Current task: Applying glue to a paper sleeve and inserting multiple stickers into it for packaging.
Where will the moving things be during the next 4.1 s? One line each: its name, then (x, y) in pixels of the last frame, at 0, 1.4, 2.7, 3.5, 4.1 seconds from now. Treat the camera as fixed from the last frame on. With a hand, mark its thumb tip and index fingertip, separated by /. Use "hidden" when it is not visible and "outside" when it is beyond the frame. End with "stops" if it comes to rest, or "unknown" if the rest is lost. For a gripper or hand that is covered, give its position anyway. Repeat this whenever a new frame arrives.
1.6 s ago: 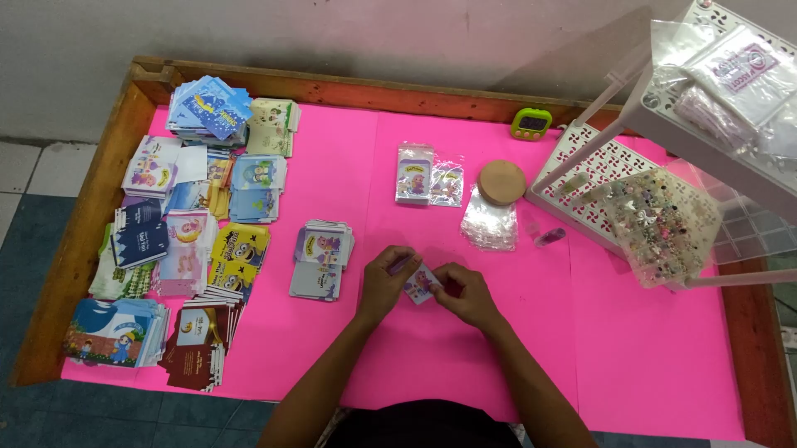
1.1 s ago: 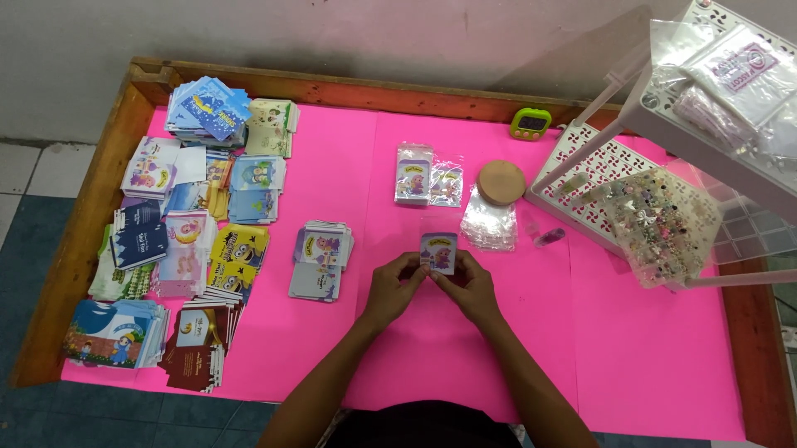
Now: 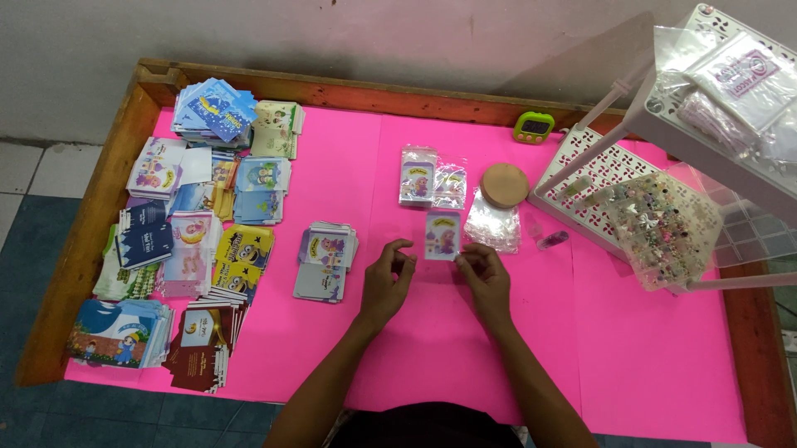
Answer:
folded purple cartoon paper sleeve: (442, 236) (417, 183) stops
unfolded paper sleeve with white inside: (324, 264) (324, 264) (324, 260) (325, 257) (403, 301)
left hand: (411, 257)/(411, 246) (432, 275)/(437, 264) (357, 256)/(339, 244) (346, 253)/(335, 258) (425, 285)/(423, 284)
right hand: (457, 259)/(464, 246) (462, 204)/(467, 197) (421, 297)/(420, 275) (423, 297)/(422, 275) (483, 268)/(457, 262)

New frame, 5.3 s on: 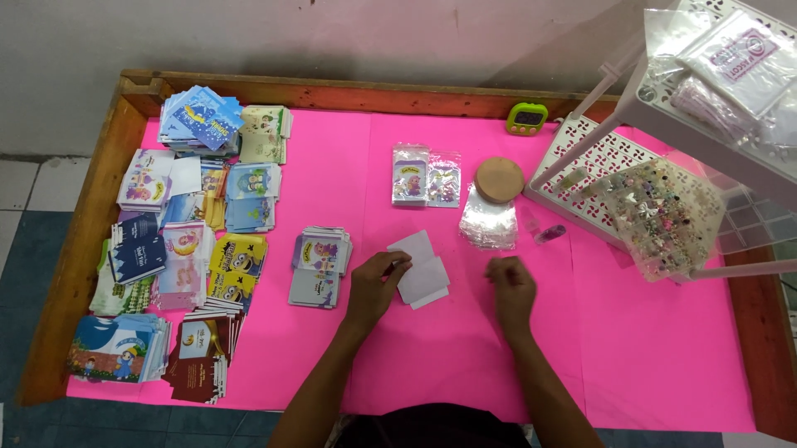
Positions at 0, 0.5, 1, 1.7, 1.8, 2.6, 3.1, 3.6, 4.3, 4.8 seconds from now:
purple and white glue stick: (550, 233) (553, 233) (467, 289) stops
left hand: (409, 261)/(409, 256) (417, 280)/(419, 269) (409, 275)/(415, 270) (416, 278)/(418, 261) (416, 278)/(418, 261) (415, 277)/(417, 259) (415, 282)/(416, 262) (421, 293)/(425, 272) (421, 289)/(426, 269) (417, 278)/(417, 258)
right hand: (494, 262)/(493, 276) (536, 233)/(548, 231) (467, 289)/(467, 273) (457, 289)/(461, 278) (448, 295)/(451, 283) (451, 293)/(455, 282) (448, 294)/(452, 283) (460, 288)/(467, 278) (461, 288)/(466, 280) (457, 293)/(459, 282)

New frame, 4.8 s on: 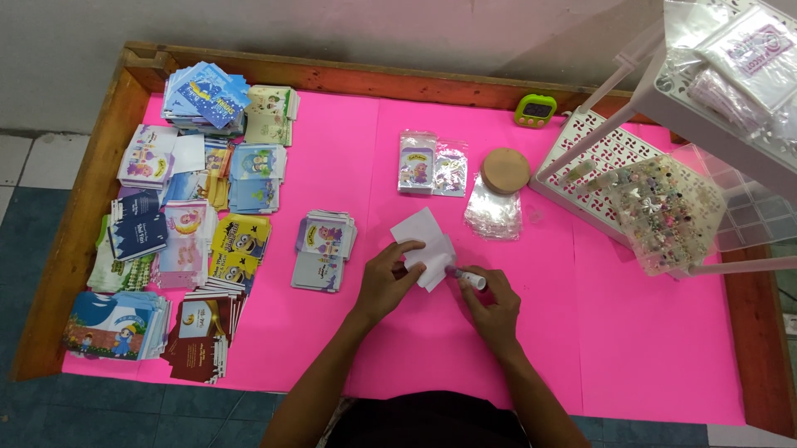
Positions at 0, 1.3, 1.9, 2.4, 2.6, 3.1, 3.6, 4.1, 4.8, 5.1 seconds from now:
unfolded paper sleeve with white inside: (423, 248) (436, 268) (433, 264) (427, 251) (423, 249) (426, 252) (428, 251) (438, 270) (440, 273) (428, 255)
left hand: (423, 264)/(423, 244) (430, 283)/(436, 262) (428, 282)/(434, 261) (424, 267)/(426, 247) (422, 264)/(423, 245) (425, 269)/(427, 249) (424, 268)/(426, 248) (433, 286)/(439, 265) (429, 289)/(437, 269) (426, 273)/(429, 252)

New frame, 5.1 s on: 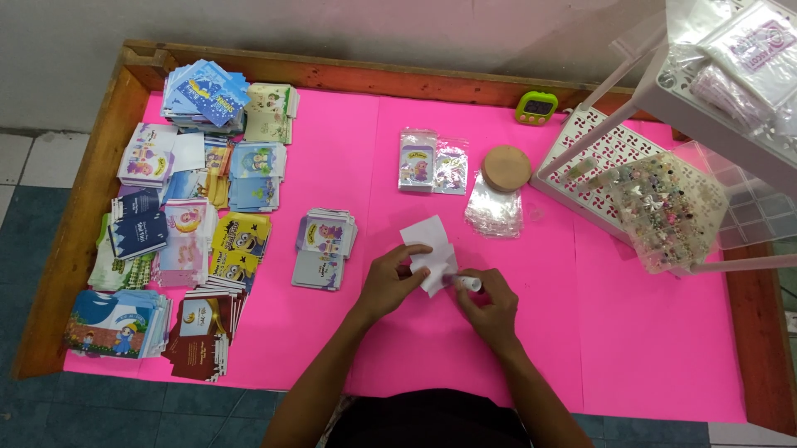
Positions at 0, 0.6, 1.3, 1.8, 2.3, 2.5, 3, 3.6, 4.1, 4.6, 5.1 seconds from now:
unfolded paper sleeve with white inside: (428, 254) (425, 248) (439, 269) (433, 260) (427, 252) (428, 250) (425, 248) (433, 262) (435, 264) (423, 247) (425, 246)
purple and white glue stick: (463, 281) (457, 287) (474, 273) (475, 276) (469, 278) (455, 290) (452, 294) (477, 273) (476, 275) (462, 283) (454, 287)
right hand: (456, 282)/(461, 275) (447, 287)/(450, 278) (468, 272)/(475, 265) (469, 274)/(475, 268) (460, 279)/(466, 271) (446, 291)/(448, 282) (441, 296)/(442, 283) (470, 272)/(474, 266) (469, 273)/(475, 266) (452, 286)/(456, 276) (445, 289)/(446, 279)

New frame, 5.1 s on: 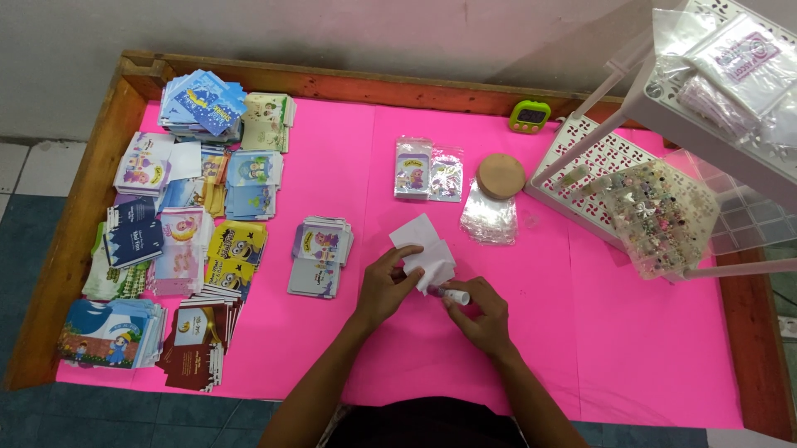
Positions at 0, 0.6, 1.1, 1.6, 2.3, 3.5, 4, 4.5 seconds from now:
purple and white glue stick: (451, 294) (488, 269) (556, 240) (549, 241) stops
left hand: (421, 270)/(422, 250) (418, 270)/(419, 252) (420, 266)/(418, 254) (432, 281)/(431, 281) (428, 288)/(430, 273) (420, 298)/(427, 293) (413, 297)/(426, 285) (415, 299)/(426, 277)
right hand: (442, 296)/(443, 285) (489, 277)/(499, 269) (537, 240)/(557, 232) (528, 248)/(564, 236) (441, 296)/(439, 280) (432, 305)/(433, 305) (416, 298)/(431, 311) (418, 299)/(429, 308)

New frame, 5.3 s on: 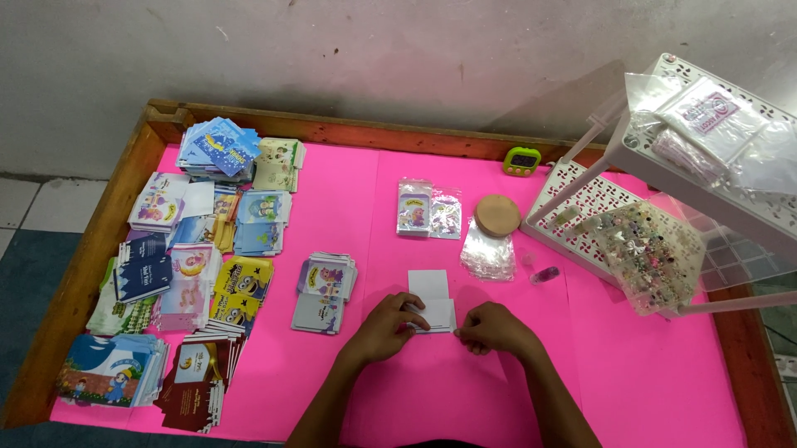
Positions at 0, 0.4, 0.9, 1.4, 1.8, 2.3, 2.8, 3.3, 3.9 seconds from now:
left hand: (413, 332)/(425, 331) (412, 332)/(425, 320) (411, 333)/(424, 319) (405, 326)/(425, 315) (406, 329)/(426, 309) (431, 333)/(429, 316) (435, 320)/(436, 302) (441, 326)/(433, 305) (440, 326)/(433, 304)
right hand: (456, 337)/(466, 342) (426, 340)/(433, 348) (436, 337)/(444, 346) (435, 333)/(444, 343) (429, 335)/(439, 345) (452, 312)/(457, 293) (447, 313)/(443, 304) (434, 296)/(442, 308) (442, 300)/(447, 308)

